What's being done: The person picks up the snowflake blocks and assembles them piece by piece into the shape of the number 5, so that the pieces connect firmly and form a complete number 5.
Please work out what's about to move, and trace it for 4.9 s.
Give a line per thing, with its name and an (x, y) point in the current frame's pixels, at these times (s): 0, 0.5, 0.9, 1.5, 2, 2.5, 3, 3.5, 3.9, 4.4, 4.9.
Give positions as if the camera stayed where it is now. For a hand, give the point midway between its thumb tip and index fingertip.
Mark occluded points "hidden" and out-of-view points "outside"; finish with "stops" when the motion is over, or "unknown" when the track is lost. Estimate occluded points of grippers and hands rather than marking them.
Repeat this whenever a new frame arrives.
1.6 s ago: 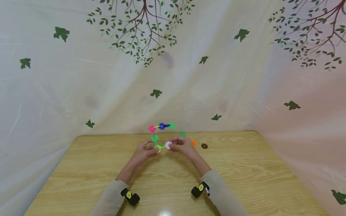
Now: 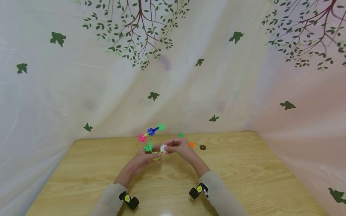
multicolored snowflake block chain: (149, 147) (148, 149) (146, 148) (145, 147) (144, 147) stops
white snowflake block: (163, 149) (162, 149) (160, 148) (160, 147) (159, 147) (158, 146) stops
orange snowflake block: (182, 154) (182, 154) (182, 154) (182, 154) (183, 153) (181, 153) (172, 145) (166, 145) (165, 146) stops
left hand: (162, 150) (162, 149) (160, 148) (160, 147) stops
right hand: (165, 146) (164, 147) (169, 144) (183, 152) (183, 153) (182, 152) (172, 144) (167, 145) (167, 146) (166, 146) (164, 148)

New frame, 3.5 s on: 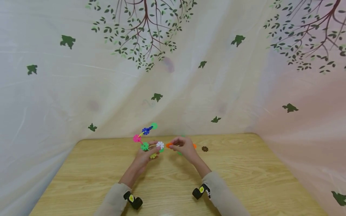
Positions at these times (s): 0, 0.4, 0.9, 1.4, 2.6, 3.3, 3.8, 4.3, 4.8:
multicolored snowflake block chain: (145, 146) (145, 147) (145, 147) (145, 147) (143, 145) (145, 145) (152, 159) (156, 168) (158, 167)
white snowflake block: (160, 145) (161, 145) (160, 146) (159, 147) (157, 147) (160, 146) (165, 152) (167, 158) (170, 157)
orange snowflake block: (169, 145) (168, 145) (168, 146) (166, 147) (165, 148) (166, 146) (171, 150) (172, 154) (173, 153)
left hand: (160, 145) (160, 144) (160, 145) (160, 147) (158, 146) (159, 145) (148, 142) (148, 140) (171, 152)
right hand: (170, 145) (170, 146) (169, 146) (167, 148) (165, 149) (167, 148) (171, 150) (172, 154) (174, 153)

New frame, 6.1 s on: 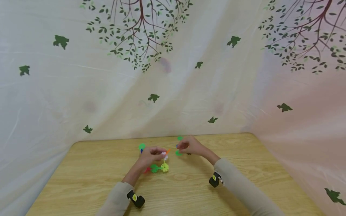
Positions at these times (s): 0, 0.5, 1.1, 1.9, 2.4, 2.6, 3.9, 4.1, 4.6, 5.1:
green snowflake block: (178, 153) (178, 153) (178, 154) (176, 142) (173, 143) (172, 144) (170, 144) (169, 144) (168, 145) (168, 148)
right hand: (179, 150) (180, 152) (179, 154) (176, 140) (174, 141) (173, 143) (171, 144) (170, 143) (170, 144) (169, 147)

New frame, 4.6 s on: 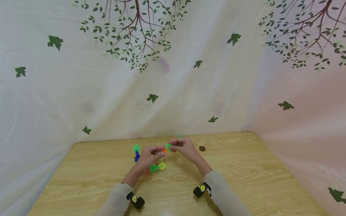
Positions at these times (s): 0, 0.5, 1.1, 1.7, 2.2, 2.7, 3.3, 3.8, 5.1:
multicolored snowflake block chain: (153, 168) (153, 172) (152, 173) (151, 172) (153, 174) stops
brown snowflake block: (188, 153) (188, 153) (188, 153) (188, 153) (188, 153) (188, 153) (188, 153) (188, 152) (174, 146)
right hand: (169, 146) (169, 148) (169, 150) (169, 149) (169, 148) (181, 146) (188, 152) (189, 153) (174, 144)

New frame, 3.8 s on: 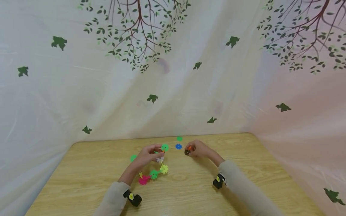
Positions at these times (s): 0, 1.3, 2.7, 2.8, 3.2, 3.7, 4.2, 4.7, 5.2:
multicolored snowflake block chain: (154, 174) (154, 173) (152, 177) (151, 178) (148, 179) (148, 180) (146, 177) stops
white snowflake block: (160, 159) (160, 159) (158, 161) (157, 162) (155, 162) (155, 164) (153, 161) stops
orange snowflake block: (163, 152) (162, 152) (160, 156) (159, 156) (158, 157) (158, 158) (156, 156) stops
green snowflake block: (165, 148) (164, 147) (163, 149) (163, 151) (162, 151) (162, 152) (160, 151) stops
brown snowflake block: (187, 152) (173, 145) (169, 148) (169, 149) (167, 150) (167, 151) (166, 150) (164, 149) (163, 148)
right hand: (188, 152) (174, 144) (168, 148) (168, 149) (167, 150) (167, 151) (166, 150) (177, 147) (196, 148)

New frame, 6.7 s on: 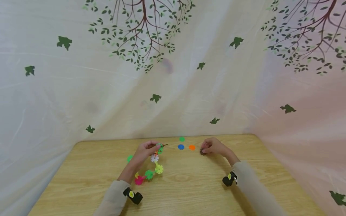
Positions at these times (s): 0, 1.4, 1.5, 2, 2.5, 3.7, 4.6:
green snowflake block: (160, 148) (161, 148) (161, 148) (161, 149) (161, 151) (162, 152) (153, 149)
brown snowflake block: (164, 145) (166, 145) (166, 145) (165, 146) (165, 148) (166, 149) (156, 145)
brown snowflake block: (202, 152) (173, 142) (172, 143) (171, 145) (171, 146) (171, 147) (161, 143)
right hand: (202, 150) (173, 141) (173, 142) (172, 144) (172, 145) (173, 146) (166, 144)

